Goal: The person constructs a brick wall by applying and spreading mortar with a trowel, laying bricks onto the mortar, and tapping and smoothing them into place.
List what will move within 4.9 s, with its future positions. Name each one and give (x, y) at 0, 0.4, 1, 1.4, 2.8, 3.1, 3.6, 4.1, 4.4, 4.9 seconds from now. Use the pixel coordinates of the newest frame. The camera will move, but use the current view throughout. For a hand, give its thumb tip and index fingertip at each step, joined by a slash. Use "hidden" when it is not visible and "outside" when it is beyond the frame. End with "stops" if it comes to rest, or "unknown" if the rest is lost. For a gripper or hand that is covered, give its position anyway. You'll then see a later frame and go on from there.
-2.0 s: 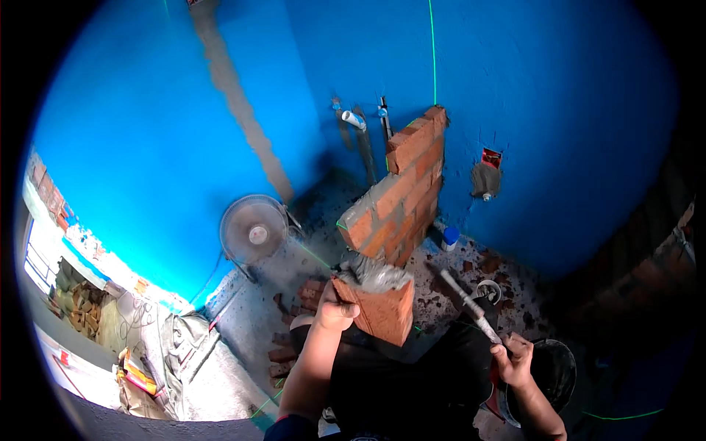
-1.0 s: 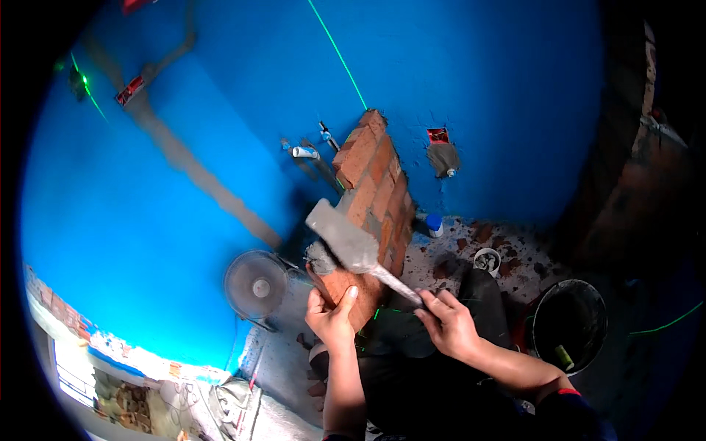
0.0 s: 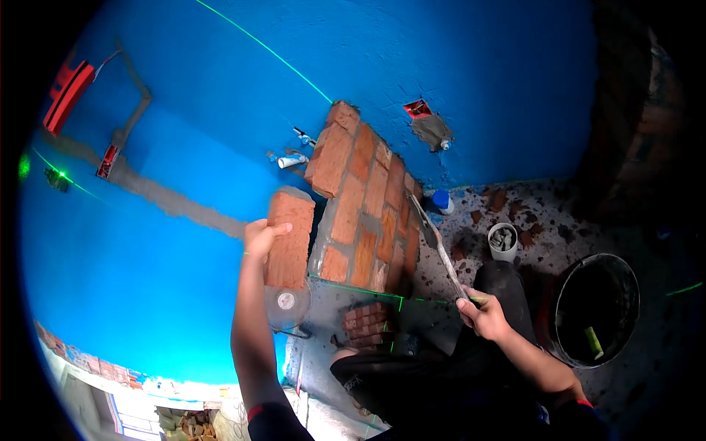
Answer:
red clay brick: (289, 241) (302, 234) (312, 233) (313, 232) (313, 232) (313, 232) (312, 232) (317, 227) stops
metal bricklaying trowel: (439, 245) (443, 247) (452, 247) (453, 251) (450, 250) (450, 252) (446, 253) (457, 246) (458, 243) (315, 176)
left hand: (291, 226)/(286, 221) (305, 219)/(300, 214) (313, 217)/(306, 213) (314, 215)/(306, 212) (315, 215)/(307, 214) (316, 214)/(303, 213) (317, 215)/(309, 214) (288, 216)/(296, 226) (268, 276)/(287, 262) (330, 253)/(314, 246)
right hand: (460, 300)/(455, 288) (465, 304)/(460, 293) (468, 303)/(464, 292) (470, 304)/(466, 298) (468, 306)/(464, 298) (467, 305)/(463, 295) (467, 305)/(462, 297) (476, 296)/(472, 290) (483, 289)/(482, 294) (374, 225)/(368, 195)

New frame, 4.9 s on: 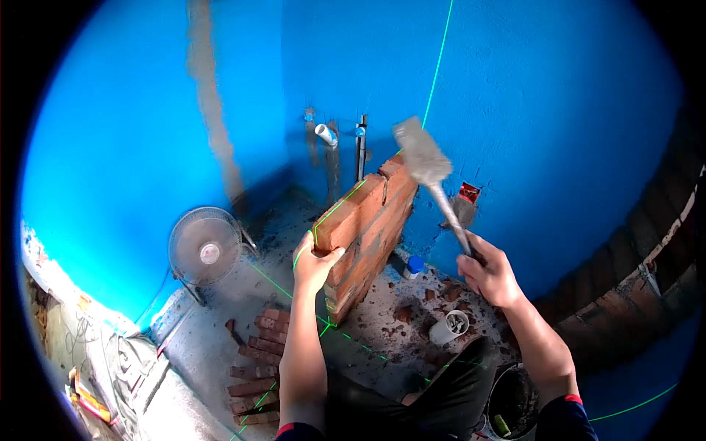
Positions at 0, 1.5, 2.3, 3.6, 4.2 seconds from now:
metal bricklaying trowel: (434, 184) (391, 270) (392, 269) (389, 181) (377, 190)
right hand: (462, 261)/(462, 234) (403, 318)/(408, 304) (404, 316)/(404, 309) (424, 232)/(423, 211) (419, 239)/(412, 219)

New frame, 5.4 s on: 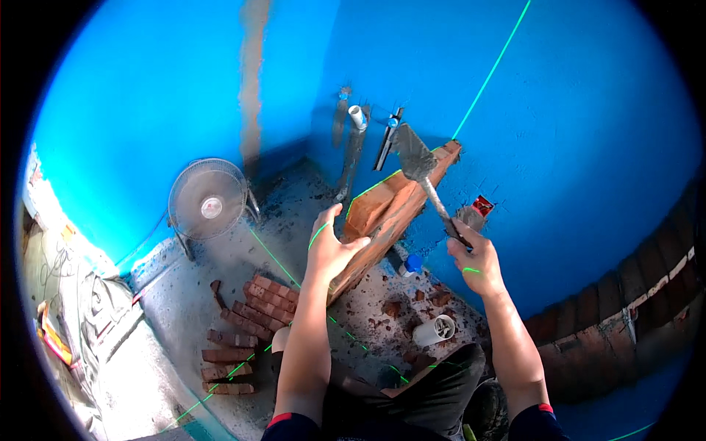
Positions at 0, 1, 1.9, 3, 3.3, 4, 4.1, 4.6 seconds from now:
metal bricklaying trowel: (425, 181) (410, 183) (423, 233) (394, 275) (395, 282) (398, 226) (395, 223) (389, 231)
left hand: (361, 236)/(337, 206) (353, 234)/(337, 208) (353, 224)/(331, 199) stops
right hand: (449, 242)/(454, 224) (434, 240)/(436, 220) (427, 272)/(417, 287) (417, 311)/(403, 325) (423, 320)/(409, 333) (385, 258)/(369, 262) (376, 254)/(360, 259) (367, 266)/(356, 276)

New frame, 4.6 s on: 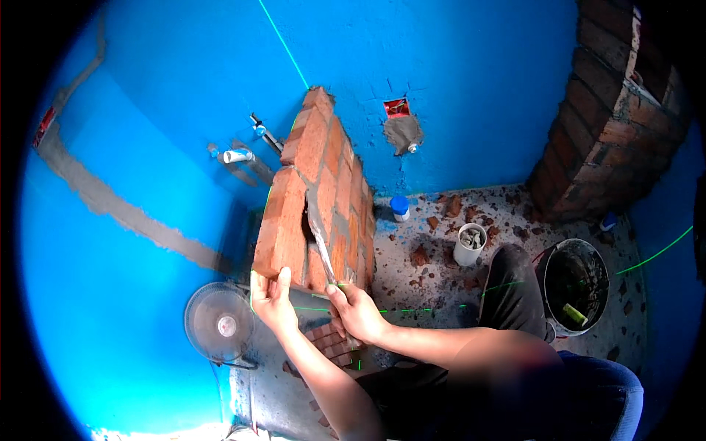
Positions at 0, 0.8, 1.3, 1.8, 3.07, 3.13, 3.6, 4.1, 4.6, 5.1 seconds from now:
red clay brick: (281, 223) (278, 224) (282, 240) stops
metal bricklaying trowel: (319, 239) (304, 216) (273, 53) (202, 93) (263, 148) (262, 145) (277, 120) (319, 89) (362, 115) (286, 73)
left hand: (285, 271)/(263, 255) (294, 266)/(275, 255) (359, 281)/(347, 289) (378, 248)/(357, 237) (375, 220)/(310, 199) (378, 221)/(314, 196) (385, 225)/(319, 199) (387, 232)/(326, 206) (394, 238)/(345, 212) (405, 229)/(373, 210)
right hand: (329, 288)/(331, 301) (316, 259)/(312, 269) (346, 128)/(341, 128) (225, 93)/(254, 78) (241, 124)/(243, 99) (240, 119)/(242, 94) (261, 86)/(274, 59) (337, 63)/(367, 59) (392, 103)/(406, 111) (294, 45)/(313, 38)

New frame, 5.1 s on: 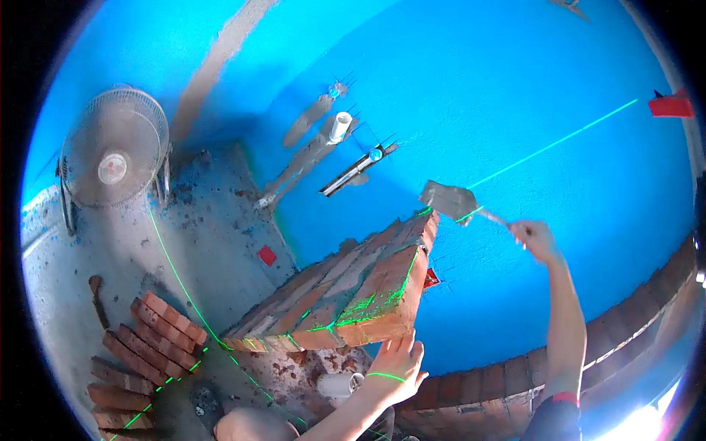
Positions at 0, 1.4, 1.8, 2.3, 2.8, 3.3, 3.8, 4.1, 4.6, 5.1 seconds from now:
metal bricklaying trowel: (478, 211) (373, 259) (345, 281) (359, 242) (369, 254) (380, 224) (422, 212) (421, 214) (433, 215) (489, 228)
left hand: (424, 372)/(418, 341) (409, 366)/(407, 363) (426, 357)/(424, 334) (412, 336)/(420, 318) (400, 332)/(432, 313) (401, 339)/(428, 318) (400, 339)/(435, 319) (403, 337)/(439, 317) (426, 348)/(431, 311) (430, 367)/(445, 346)
right hand: (511, 227)/(511, 235) (409, 230)/(423, 233) (376, 249)/(402, 248) (390, 220)/(414, 227) (394, 229)/(412, 228) (409, 202)/(429, 207) (453, 182)/(468, 193) (451, 183)/(466, 192) (465, 190)/(473, 199) (502, 250)/(492, 274)

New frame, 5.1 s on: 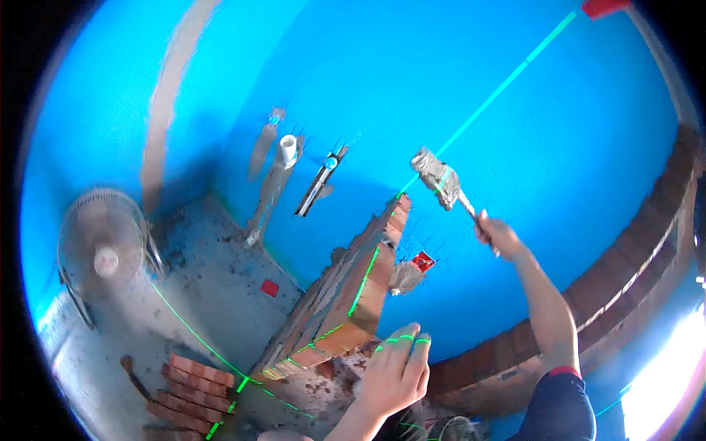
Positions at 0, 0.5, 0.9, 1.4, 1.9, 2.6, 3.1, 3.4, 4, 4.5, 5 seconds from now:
red clay brick: (355, 298) (355, 298) (345, 284) (340, 288) (343, 289) (354, 290) (359, 299) stops
metal bricklaying trowel: (459, 195) (412, 251) (378, 246) (379, 286) (412, 291) (428, 253) (432, 244) (419, 198) (402, 208) (386, 225) (371, 228)
left hand: (421, 357)/(426, 335) (352, 342)/(311, 305) (334, 330)/(292, 304) (337, 331)/(290, 305) (336, 327)/(296, 305) (346, 331)/(310, 302) (386, 342)/(345, 315) (439, 387)/(447, 365) (428, 363)/(434, 334) stops
right hand: (479, 214)/(478, 240) (431, 297)/(427, 298) (393, 301)/(394, 296) (394, 332)/(400, 325) (439, 325)/(444, 316) (457, 283)/(459, 273) (462, 268)/(465, 261) (469, 197)/(470, 194) (438, 178)/(438, 175) (421, 199)/(423, 195) (394, 217)/(397, 211)

